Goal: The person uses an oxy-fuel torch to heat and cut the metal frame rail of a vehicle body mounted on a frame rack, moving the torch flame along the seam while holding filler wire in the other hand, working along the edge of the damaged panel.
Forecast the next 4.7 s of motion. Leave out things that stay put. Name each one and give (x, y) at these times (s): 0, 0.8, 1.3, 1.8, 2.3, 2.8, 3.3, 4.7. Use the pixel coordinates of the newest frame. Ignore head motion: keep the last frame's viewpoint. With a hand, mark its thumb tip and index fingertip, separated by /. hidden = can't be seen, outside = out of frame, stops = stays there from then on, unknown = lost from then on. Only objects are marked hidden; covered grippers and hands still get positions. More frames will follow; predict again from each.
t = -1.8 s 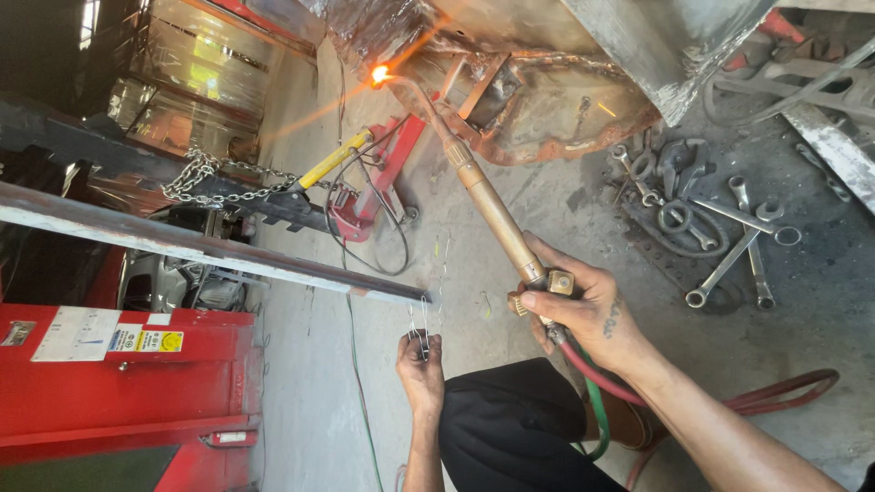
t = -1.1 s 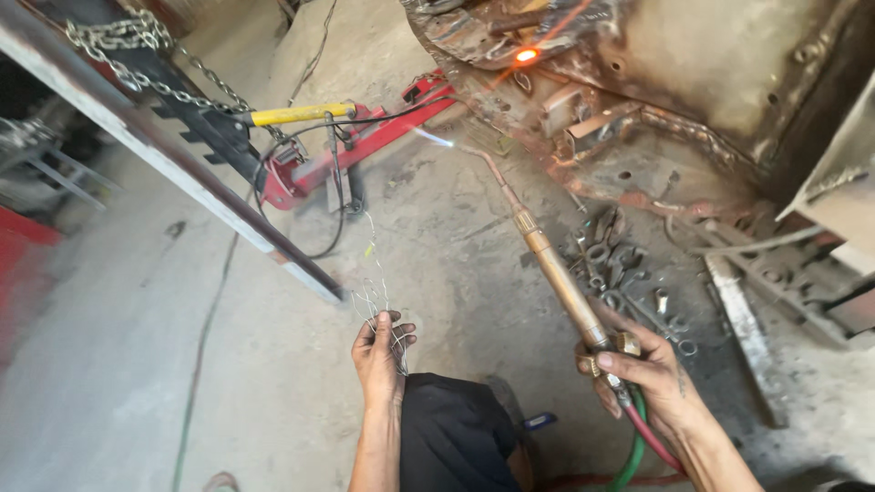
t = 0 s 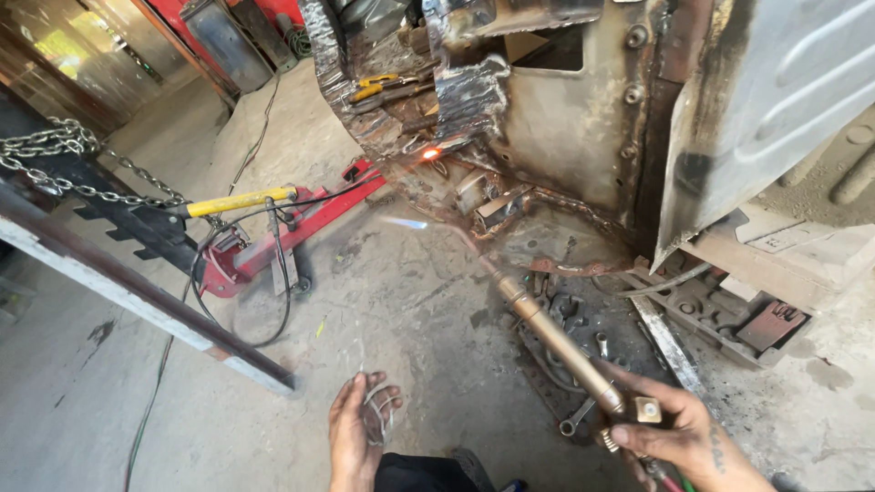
brass oxy-fuel torch: (556, 340) (555, 338) (542, 347) (544, 348) (540, 348) (543, 348) (533, 341) (468, 389)
bent filler wire bundle: (375, 413) (422, 400) (417, 411) (422, 410) (427, 402) (460, 399) (515, 381) (463, 437)
left hand: (358, 380)/(371, 379) (405, 371)/(422, 378) (399, 376)/(417, 384) (404, 372)/(423, 383) (419, 372)/(430, 376) (471, 383)/(470, 375) (535, 390)/(534, 364) (466, 398)/(472, 385)
right hand: (613, 434)/(600, 367) (612, 422)/(607, 367) (595, 432)/(585, 372) (587, 431)/(578, 367) (591, 431)/(581, 375) (590, 421)/(579, 367) (558, 391)/(556, 343) (539, 485)/(513, 403)

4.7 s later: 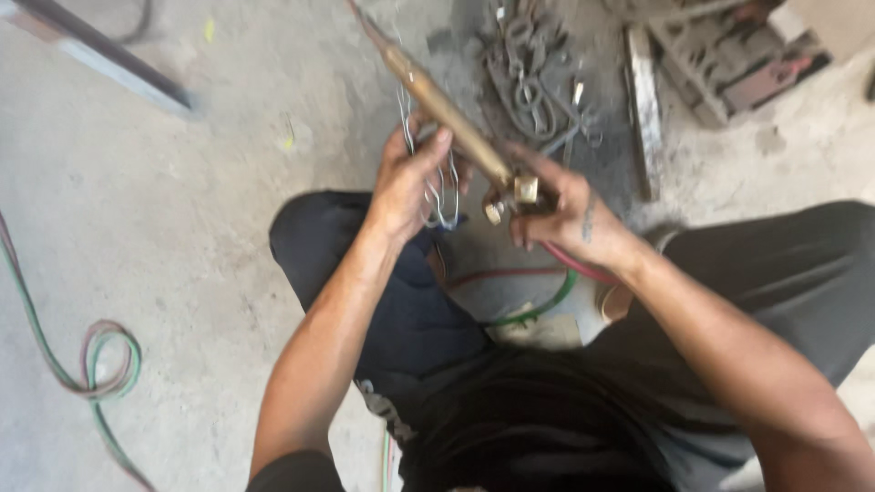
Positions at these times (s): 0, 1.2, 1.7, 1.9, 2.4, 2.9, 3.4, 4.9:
brass oxy-fuel torch: (448, 120) (500, 62) (521, 117) (499, 118) outside outside (582, 96) outside
bent filler wire bundle: (435, 178) (358, 167) (352, 76) (312, 56) (188, 129) (75, 130) (395, 155) outside
blue lighter: (453, 221) (453, 221) (453, 221) (453, 221) (453, 221) (453, 221) (453, 221) outside
left hand: (447, 129)/(453, 115) (346, 106)/(344, 105) (355, 39)/(359, 49) (318, 7)/(316, 22) (201, 82)/(200, 98) (98, 103)/(97, 90) (395, 144)/(392, 130) outside
right hand: (518, 230)/(503, 143) (542, 152)/(523, 132) (563, 177)/(542, 165) (540, 167)/(524, 153) (472, 32)/outside outside (557, 206)/(548, 223) outside

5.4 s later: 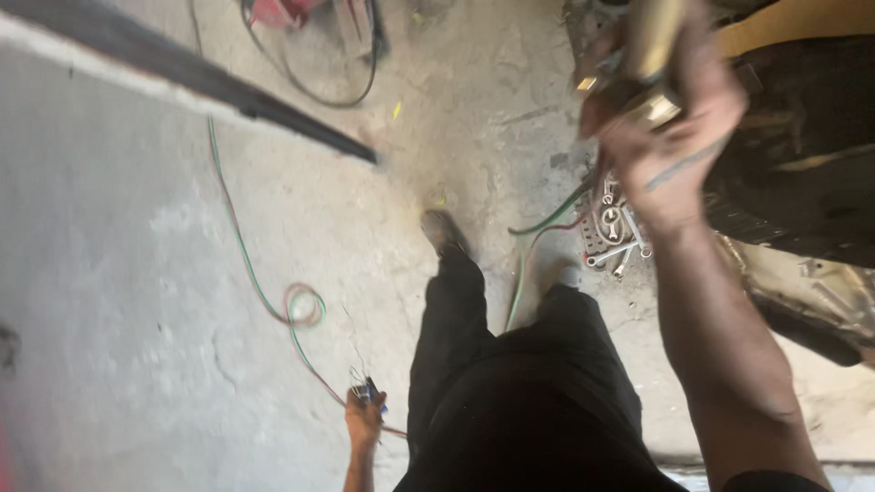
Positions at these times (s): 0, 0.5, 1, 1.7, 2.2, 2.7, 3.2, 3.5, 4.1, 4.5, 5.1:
brass oxy-fuel torch: (654, 34) (522, 3) (561, 18) outside outside outside outside outside outside outside outside
bent filler wire bundle: (361, 388) (301, 265) (323, 167) outside outside outside outside outside outside outside outside
blue lighter: (372, 390) (317, 272) (335, 185) outside outside outside stops
left hand: (384, 380)/(373, 379) (323, 267)/(314, 258) (340, 181)/(332, 170) outside outside outside outside outside outside outside outside
right hand: (634, 112)/(628, 50) (481, 110)/(504, 54) (483, 104)/(527, 58) outside outside outside (398, 130)/(400, 137) (394, 140)/(399, 148) (345, 170)/(358, 180) (348, 178)/(363, 188) (442, 174)/(457, 177)

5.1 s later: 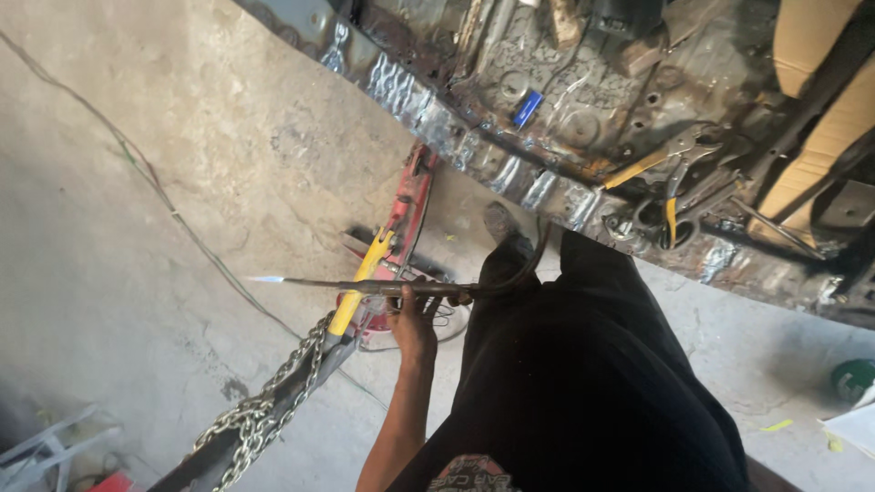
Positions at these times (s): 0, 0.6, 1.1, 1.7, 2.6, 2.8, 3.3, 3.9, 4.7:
brass oxy-fuel torch: (405, 288) (399, 271) (398, 265) (460, 244) (565, 243) (565, 221) (501, 154) (492, 156) (486, 153)
bent filler wire bundle: (442, 314) (421, 294) (410, 290) (415, 268) (376, 270) (372, 264) (393, 261) (380, 244) (377, 236)
left hand: (403, 280)/(403, 274) (401, 269)/(398, 259) (399, 260)/(406, 252) (421, 250)/(433, 240) (383, 278)/(386, 277) (383, 272)/(382, 270) (406, 268)/(390, 249) (396, 245)/(377, 237) (389, 239)/(386, 235)
right hand: (655, 435)/(657, 410) (668, 418)/(675, 381) (408, 324)/(407, 252) (489, 308)/(485, 247) (587, 324)/(597, 268) (597, 300)/(594, 240) (542, 211)/(531, 168) (523, 207)/(518, 170) (519, 201)/(516, 168)

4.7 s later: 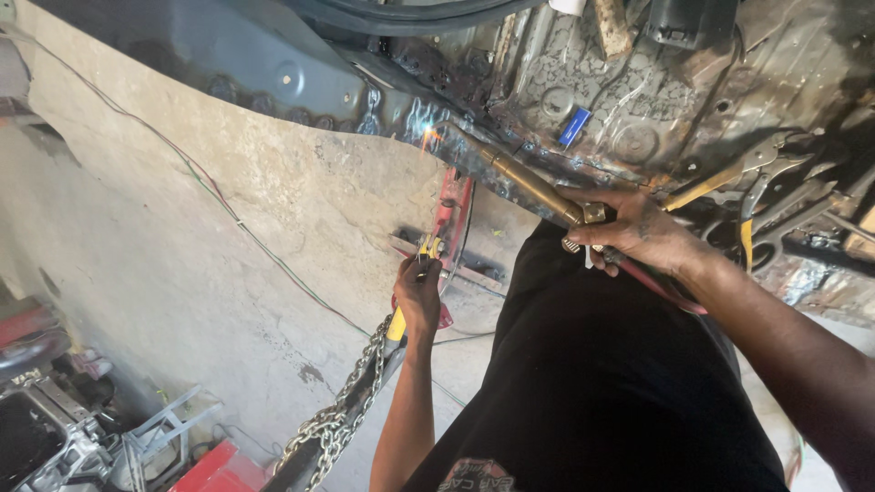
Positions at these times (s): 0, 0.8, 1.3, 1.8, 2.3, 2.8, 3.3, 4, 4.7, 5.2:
bent filler wire bundle: (425, 262) (416, 272) (421, 269) (407, 261) (405, 264) (403, 263) (407, 260) (458, 300) (473, 311) (471, 312)
left hand: (437, 265)/(433, 260) (428, 271)/(426, 265) (435, 273)/(431, 266) (418, 267)/(415, 261) (417, 264)/(415, 260) (416, 265)/(415, 261) (419, 261)/(417, 257) (453, 280)/(459, 276) (479, 297)/(484, 291) (488, 309)/(485, 298)
right hand: (572, 239)/(566, 194) (564, 239)/(557, 192) (561, 237)/(547, 191) (561, 238)/(551, 191) (559, 237)/(546, 192) (562, 217)/(546, 191) (564, 216)/(549, 195) (557, 234)/(547, 193) stops

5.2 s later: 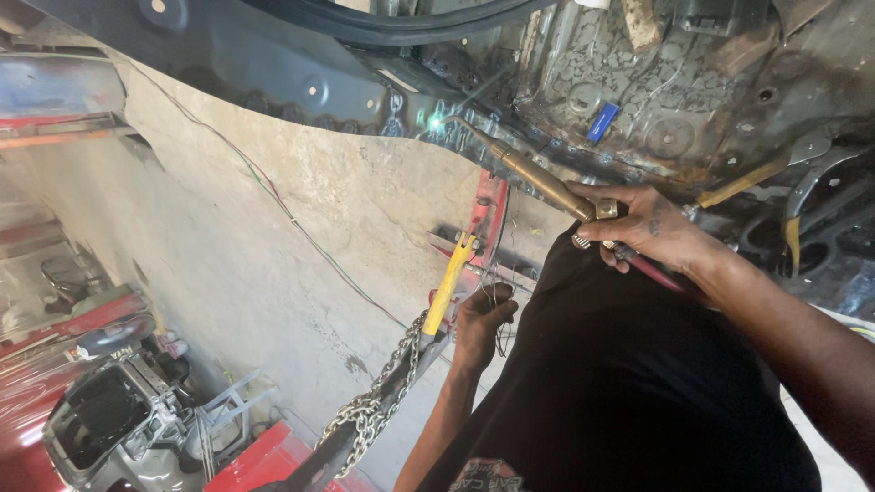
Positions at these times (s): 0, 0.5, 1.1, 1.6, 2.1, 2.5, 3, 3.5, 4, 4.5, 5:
brass oxy-fuel torch: (544, 182) (543, 182) (550, 200) (557, 201) (561, 202) (565, 201) (565, 203) (572, 208) (585, 206) (589, 207) (593, 208)
bent filler wire bundle: (496, 309) (471, 292) stops
left hand: (513, 307)/(511, 296) (483, 296)/(480, 286) (480, 298)/(478, 292) (480, 300)/(479, 294) (480, 300)/(477, 293) (476, 298)/(472, 291) (478, 298)/(474, 291) stops
right hand: (580, 236)/(572, 188) (584, 218)/(578, 198) (596, 228)/(589, 207) (614, 222)/(613, 218) (625, 209)/(608, 215) (614, 224)/(618, 218) (617, 214)/(604, 215) (625, 227)/(613, 221) (646, 231)/(644, 219) (640, 222)/(629, 218) (653, 227)/(635, 215)

